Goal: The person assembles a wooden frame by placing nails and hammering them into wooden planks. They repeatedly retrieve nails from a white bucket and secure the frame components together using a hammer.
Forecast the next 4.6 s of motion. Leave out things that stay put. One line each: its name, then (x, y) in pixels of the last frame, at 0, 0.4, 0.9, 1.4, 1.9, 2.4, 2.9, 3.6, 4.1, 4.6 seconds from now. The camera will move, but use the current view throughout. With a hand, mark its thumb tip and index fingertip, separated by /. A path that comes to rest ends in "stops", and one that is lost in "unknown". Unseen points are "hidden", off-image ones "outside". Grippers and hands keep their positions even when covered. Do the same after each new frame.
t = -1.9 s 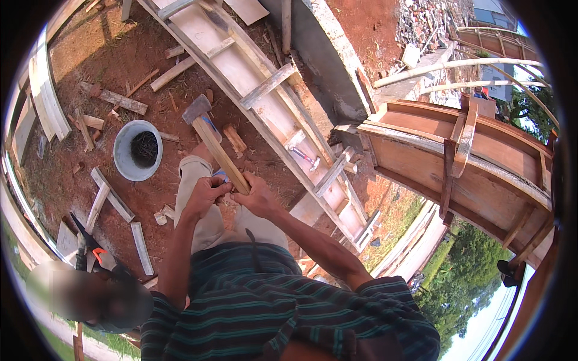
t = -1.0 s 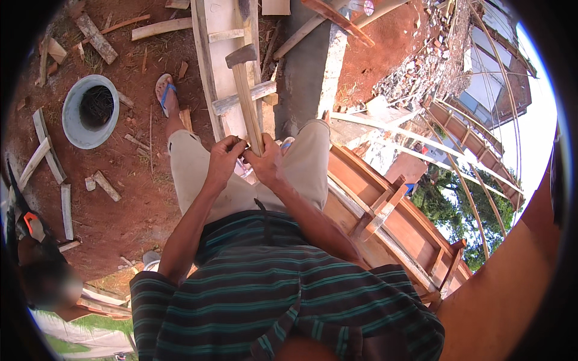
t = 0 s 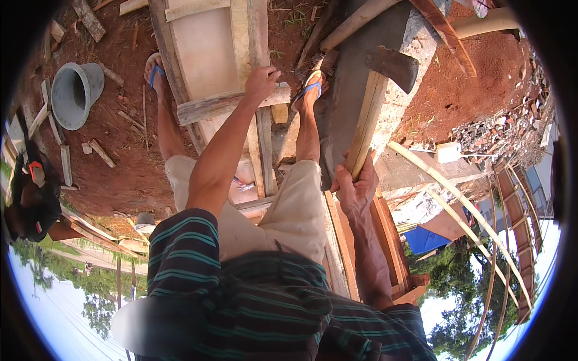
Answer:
wooden-handled hatchet hammer: (373, 104) (321, 103) (291, 72) (288, 38) (277, 48) (319, 89) (306, 95) (298, 32) (302, 22) (274, 65)
left hand: (279, 72)/(275, 72) (277, 73)/(273, 75) (281, 78)/(276, 81) (278, 82)/(276, 79) (234, 108)/(227, 93) (228, 106)/(223, 96) stops
right hand: (341, 167)/(345, 155) (320, 156)/(324, 147) (308, 96)/(308, 71) (309, 78)/(311, 43) (303, 70)/(301, 45) (318, 96)/(317, 86) (312, 100)/(311, 87) (314, 69)/(317, 38) (325, 55)/(326, 28) (297, 83)/(294, 56)

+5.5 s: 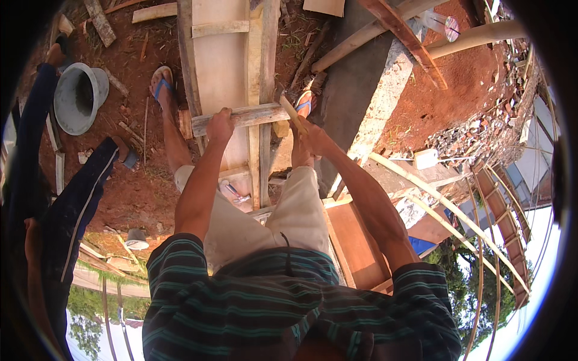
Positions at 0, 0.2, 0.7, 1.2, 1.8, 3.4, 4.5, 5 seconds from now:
wooden-handled hatchet hammer: (293, 115) (315, 25) (312, 62) (295, 108) (277, 129) outside outside outside
left hand: (234, 118)/(229, 110) (235, 122)/(230, 114) (235, 120)/(228, 116) (225, 119)/(225, 110) (220, 153)/(210, 132) outside outside outside
right hand: (312, 115)/(316, 90) (326, 71)/(331, 48) (320, 100)/(326, 76) (302, 136)/(305, 133) (272, 144)/(275, 145) (309, 4)/(318, 7) outside outside

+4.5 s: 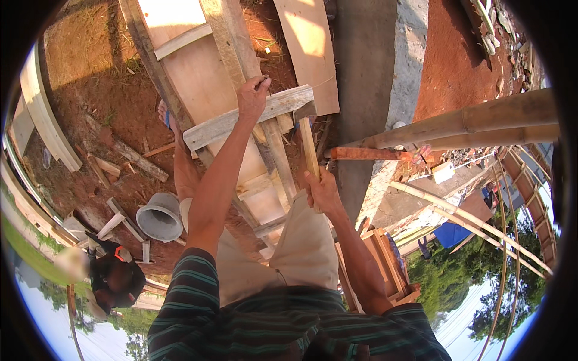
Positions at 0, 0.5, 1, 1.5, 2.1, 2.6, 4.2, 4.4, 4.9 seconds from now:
wooden-handled hatchet hammer: (309, 144) (316, 112) (307, 92) (290, 58) (285, 43) (291, 18) hidden (287, 65) (287, 71)
metal nail: (261, 83) (271, 87) (275, 86) (275, 86) (277, 87) (281, 93) hidden hidden hidden
left hand: (268, 81)/(266, 80) (276, 85)/(274, 86) (276, 82)/(277, 82) (279, 84)/(278, 84) (279, 87)/(277, 85) (243, 107)/(238, 108) stops
right hand: (307, 172)/(307, 176) (321, 151)/(327, 154) (315, 128)/(322, 131) (305, 93)/(306, 68) (305, 72)/(306, 45) (313, 46)/(312, 14) outside (314, 77)/(310, 63) (313, 92)/(309, 72)

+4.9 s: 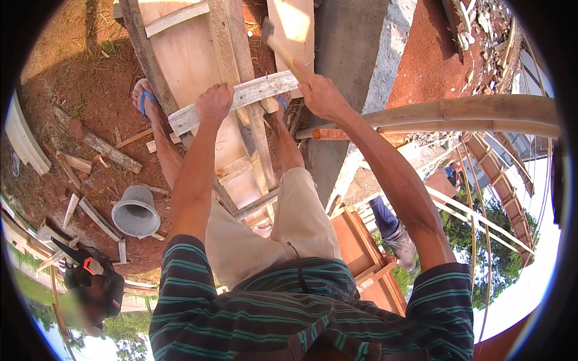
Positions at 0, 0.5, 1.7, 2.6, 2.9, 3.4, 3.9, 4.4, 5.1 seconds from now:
wooden-handled hatchet hammer: (284, 55) (285, 84) (258, 118) (256, 111) (259, 110) (252, 115) (247, 117) stops
left hand: (229, 86)/(223, 92) (229, 86)/(224, 92) (150, 221)/(149, 220) (154, 189)/(155, 189) (154, 185)/(158, 186) (150, 185)/(151, 187) (140, 190)/(134, 192) (157, 194)/(149, 189) (141, 196)/(138, 197)
right hand: (308, 76)/(306, 57) (308, 81)/(303, 65) (268, 131)/(266, 117) (269, 133)/(271, 114) (271, 131)/(272, 112) (263, 135)/(264, 116) (257, 137)/(260, 118) (256, 138)/(259, 118) (259, 141)/(260, 122)

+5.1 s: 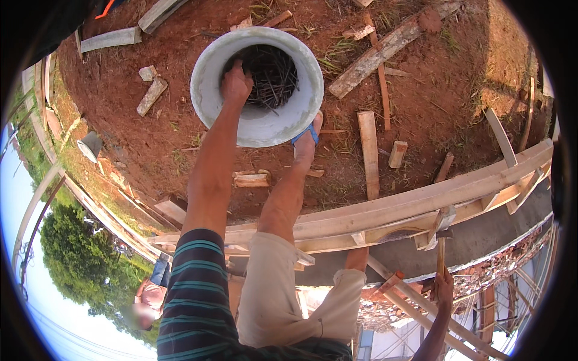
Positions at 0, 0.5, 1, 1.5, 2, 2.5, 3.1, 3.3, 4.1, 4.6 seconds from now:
wooden-handled hatchet hammer: (442, 256) (442, 255) (443, 254) (441, 255) (440, 255) (440, 255) (440, 252) (434, 256) (407, 288) (400, 306)
small bunch of nails: hidden hidden hidden hidden hidden hidden (214, 91) (230, 107) (369, 295) hidden
left hand: (248, 72)/(241, 63) (262, 97)/(259, 88) (245, 56)/(241, 57) (247, 93)/(241, 93) (236, 66)/(234, 73) (241, 71)/(236, 71) (221, 83)/(218, 84) (241, 103)/(243, 109) (371, 291)/(367, 295) (375, 314)/(387, 304)
right hand: (439, 274)/(439, 264) (439, 271)/(441, 262) (440, 271)/(441, 262) (437, 271)/(439, 263) (435, 275)/(437, 265) (435, 274)/(436, 267) (434, 270)/(437, 261) (426, 268)/(427, 265) (376, 313)/(381, 303) (365, 327)/(370, 318)

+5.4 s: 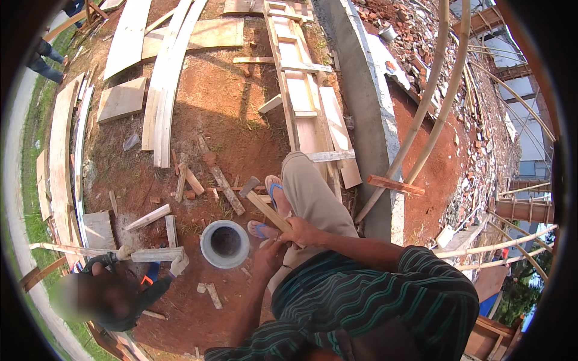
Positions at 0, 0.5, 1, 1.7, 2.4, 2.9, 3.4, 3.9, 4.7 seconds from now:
wooden-handled hatchet hammer: (266, 208) (303, 121) (334, 80) (322, 75) (323, 81) (325, 76) (341, 63) (329, 54) (321, 51)
small bunch of nails: hidden (232, 181) (257, 88) (261, 50) (283, 53) (305, 60) (309, 74) stops
left hand: (285, 246)/(285, 244) (238, 178)/(239, 185) (261, 88)/(260, 90) (264, 49)/(264, 52) (284, 53)/(284, 55) (308, 59)/(307, 62) (313, 73)/(312, 76) stops
right hand: (282, 237)/(284, 234) (306, 138)/(306, 141) (335, 92)/(339, 87) (324, 76)/(325, 78) (323, 83)/(325, 85) (331, 78)/(330, 78) (347, 63)/(346, 67) (337, 55)/(337, 57) (332, 53)/(327, 51)

